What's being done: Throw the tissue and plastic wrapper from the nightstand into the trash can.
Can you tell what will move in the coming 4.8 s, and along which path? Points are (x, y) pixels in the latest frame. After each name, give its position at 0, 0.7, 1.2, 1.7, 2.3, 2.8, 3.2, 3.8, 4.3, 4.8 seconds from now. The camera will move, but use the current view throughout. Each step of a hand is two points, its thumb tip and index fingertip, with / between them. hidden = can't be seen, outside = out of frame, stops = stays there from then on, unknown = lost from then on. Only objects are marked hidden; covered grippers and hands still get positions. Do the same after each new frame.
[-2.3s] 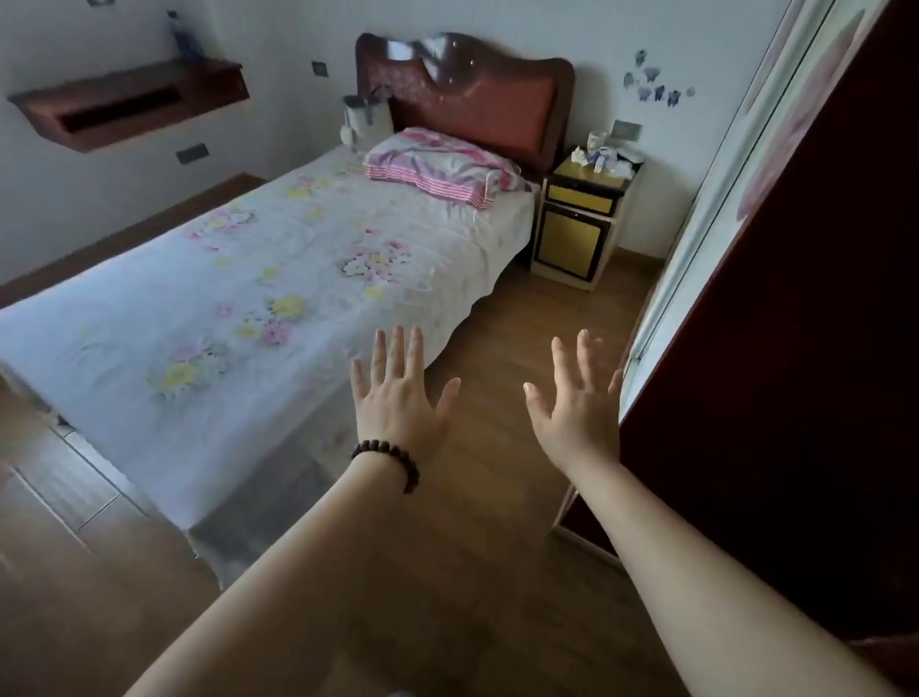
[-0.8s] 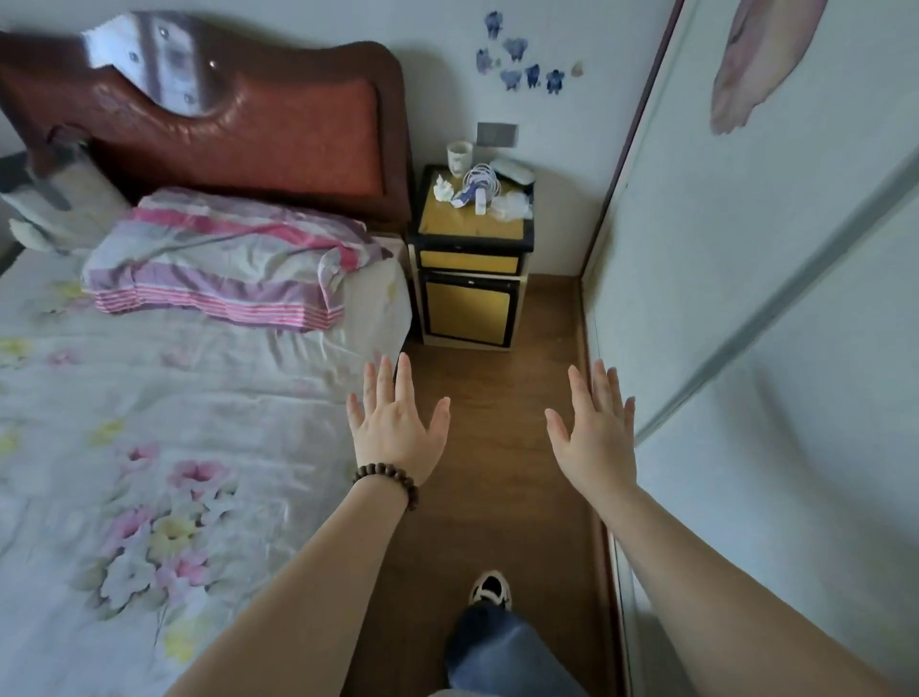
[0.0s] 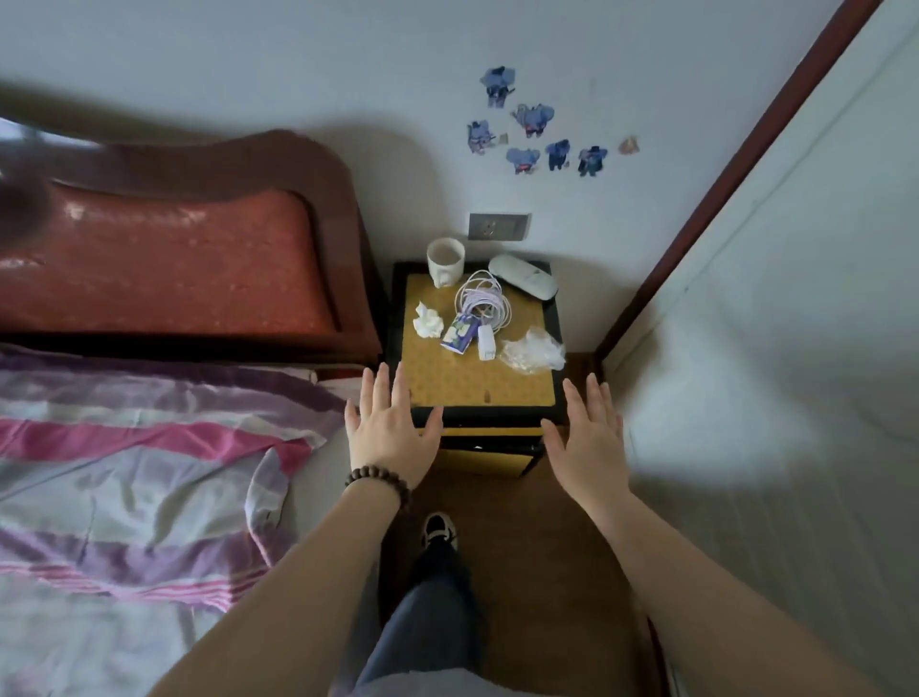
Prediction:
crumpled white tissue: (428, 322) (428, 322) (434, 320) (406, 301) (247, 411) outside hidden hidden hidden hidden
clear plastic wrapper: (533, 352) (533, 352) (522, 337) (509, 289) (347, 290) outside hidden hidden hidden hidden
left hand: (435, 404)/(397, 360) (437, 333)/(416, 310) (444, 327)/(428, 296) (415, 302)/(400, 279) (268, 402)/(213, 398) outside unknown
right hand: (547, 417)/(570, 379) (501, 348)/(528, 324) (524, 345)/(526, 324) (503, 294)/(507, 286) (346, 304)/(344, 286) outside unknown

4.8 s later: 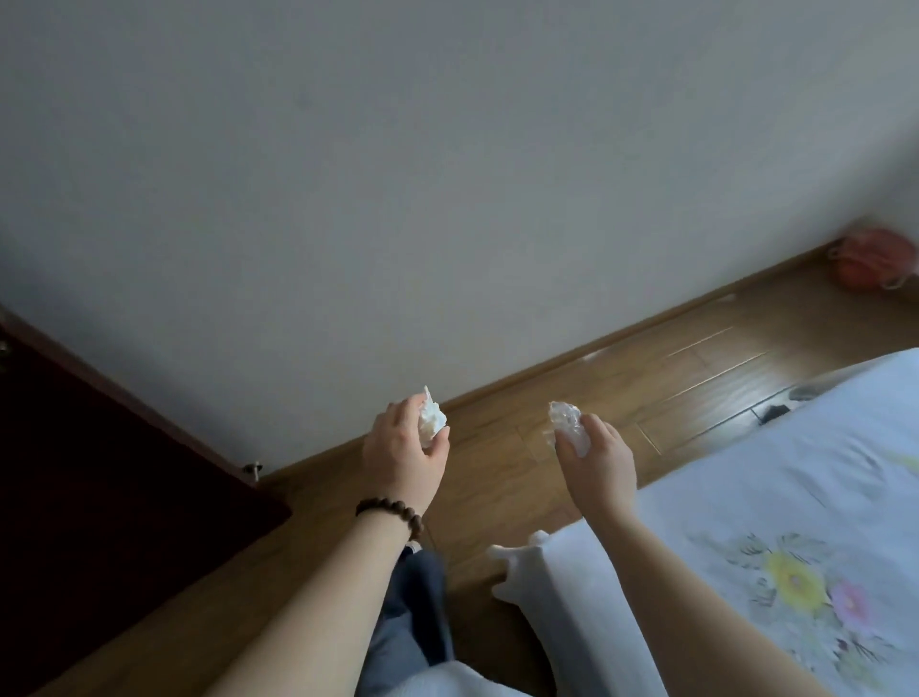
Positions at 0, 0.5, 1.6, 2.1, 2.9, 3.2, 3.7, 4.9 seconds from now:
crumpled white tissue: (432, 418) (493, 269) (811, 180) outside outside outside outside hidden
clear plastic wrapper: (567, 427) (588, 300) (908, 208) outside outside outside outside outside
left hand: (444, 432)/(424, 404) (497, 278)/(494, 256) (813, 187)/(814, 173) outside outside outside outside outside
right hand: (559, 430)/(569, 428) (584, 317)/(596, 319) (888, 235)/(892, 244) outside outside outside outside outside

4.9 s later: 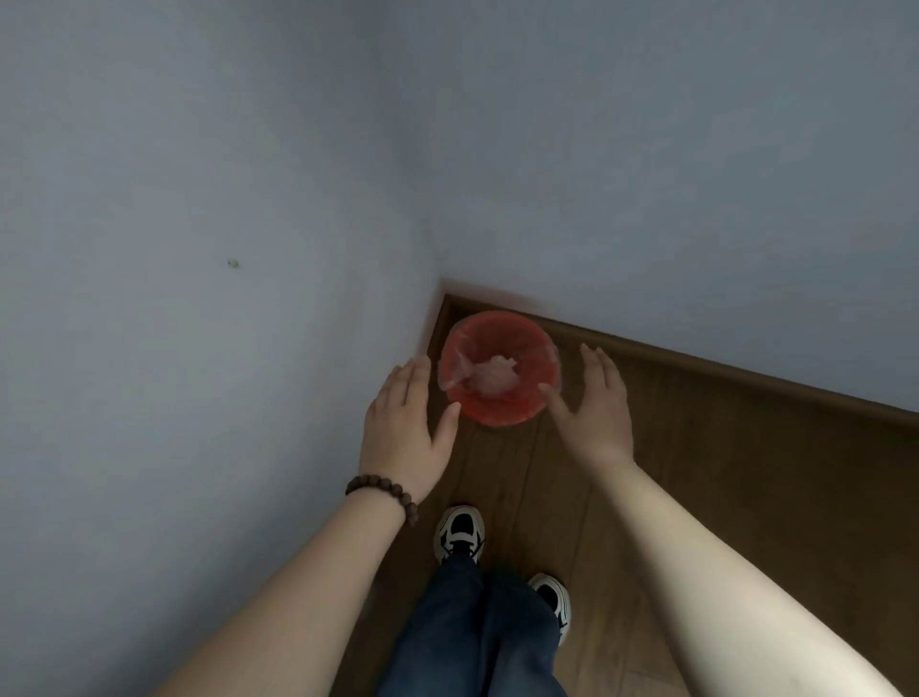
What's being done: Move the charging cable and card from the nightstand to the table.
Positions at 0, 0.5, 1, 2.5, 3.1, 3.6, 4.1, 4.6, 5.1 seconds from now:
left hand: (455, 399)/(422, 354) (716, 552)/(669, 432) unknown
right hand: (544, 377)/(585, 343) (896, 592)/outside unknown

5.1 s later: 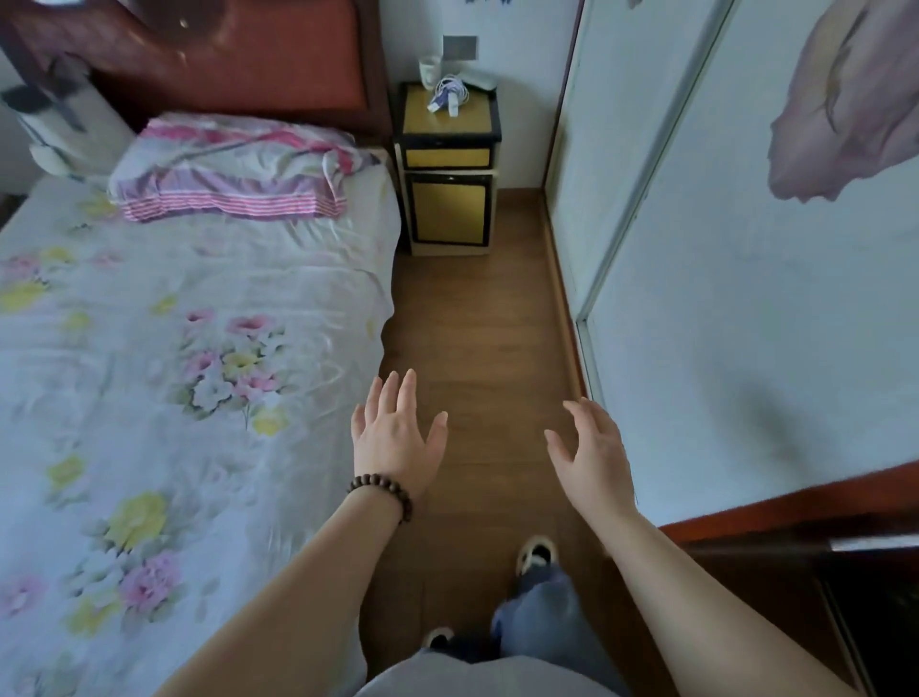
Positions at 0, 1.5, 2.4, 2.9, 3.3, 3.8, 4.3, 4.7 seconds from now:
coiled white charging cable with plug: (452, 93) (452, 93) (452, 93) (452, 93) (446, 95) (445, 84) outside outside
small blue floral card pack: (438, 102) (438, 102) (441, 104) (418, 93) (417, 97) (410, 82) (394, 12) (373, 18)
left hand: (440, 408)/(405, 368) (434, 56)/(414, 50) (445, 101)/(431, 100) (422, 93)/(409, 87) (421, 96)/(408, 90) (414, 81)/(401, 76) (403, 13)/(381, 4) (386, 17)/(359, 12)
right hand: (549, 432)/(566, 404) (490, 66)/(495, 61) (468, 84)/(471, 83) (432, 85)/(448, 67) (438, 104)/(443, 87) (439, 88)/(442, 79) (424, 8)/outside (398, 2)/outside

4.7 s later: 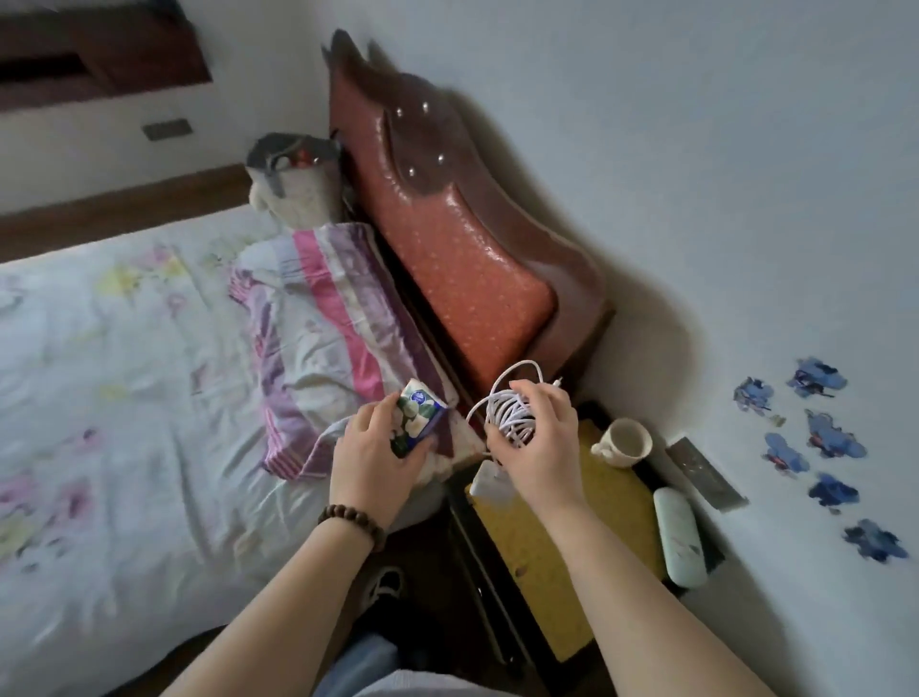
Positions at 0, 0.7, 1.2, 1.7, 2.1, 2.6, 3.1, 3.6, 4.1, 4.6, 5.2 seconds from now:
coiled white charging cable with plug: (508, 417) outside outside hidden hidden hidden hidden outside outside outside outside
small blue floral card pack: (416, 415) outside hidden hidden hidden hidden hidden hidden outside outside outside
left hand: (429, 437)/(397, 392) outside unknown
right hand: (488, 429)/(509, 387) outside outside unknown

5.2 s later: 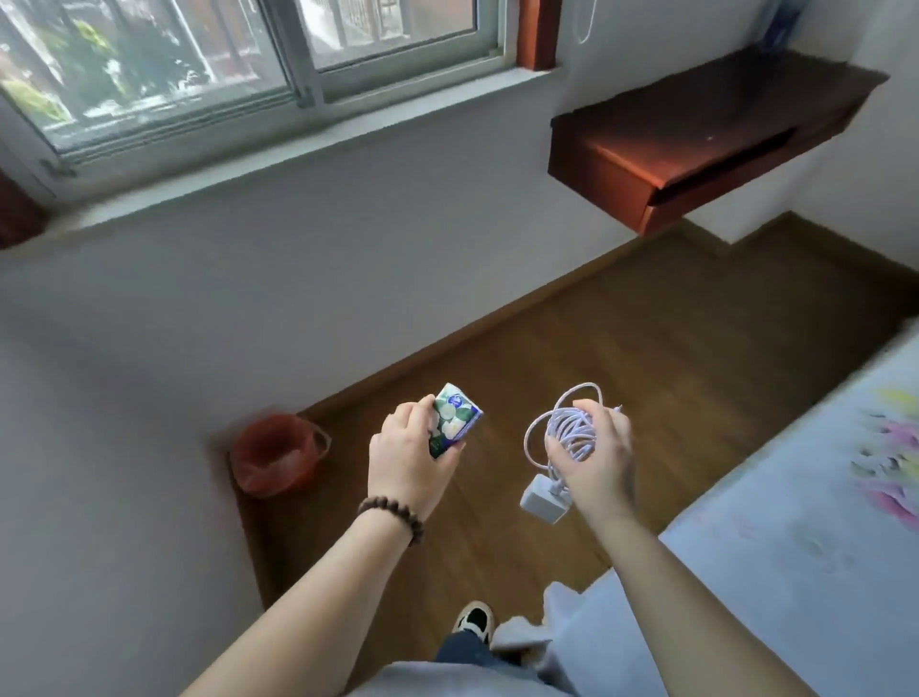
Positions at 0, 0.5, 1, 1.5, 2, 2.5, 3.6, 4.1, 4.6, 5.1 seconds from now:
coiled white charging cable with plug: (569, 435) (709, 301) (802, 148) (891, 79) outside (869, 12) (830, 31) (827, 29) stops
small blue floral card pack: (452, 417) (615, 264) (723, 137) (792, 80) (834, 44) (799, 40) (794, 54) (773, 72) (755, 48) (732, 46)
left hand: (461, 438)/(432, 393) (616, 279)/(607, 246) (722, 149)/(716, 125) (796, 89)/(783, 68) (845, 49)/(820, 35) (811, 42)/(783, 37) (805, 57)/(782, 49) (773, 75)/(763, 64) (787, 67)/(766, 54) (759, 53)/(732, 52)
right hand: (549, 436)/(577, 400) (685, 314)/(721, 294) (777, 172)/(811, 156) (865, 96)/(898, 78) (914, 33)/outside (852, 29)/(857, 13) (811, 71)/(796, 63) (808, 65)/(801, 48) (804, 67)/(796, 54) (795, 69)/(787, 58)

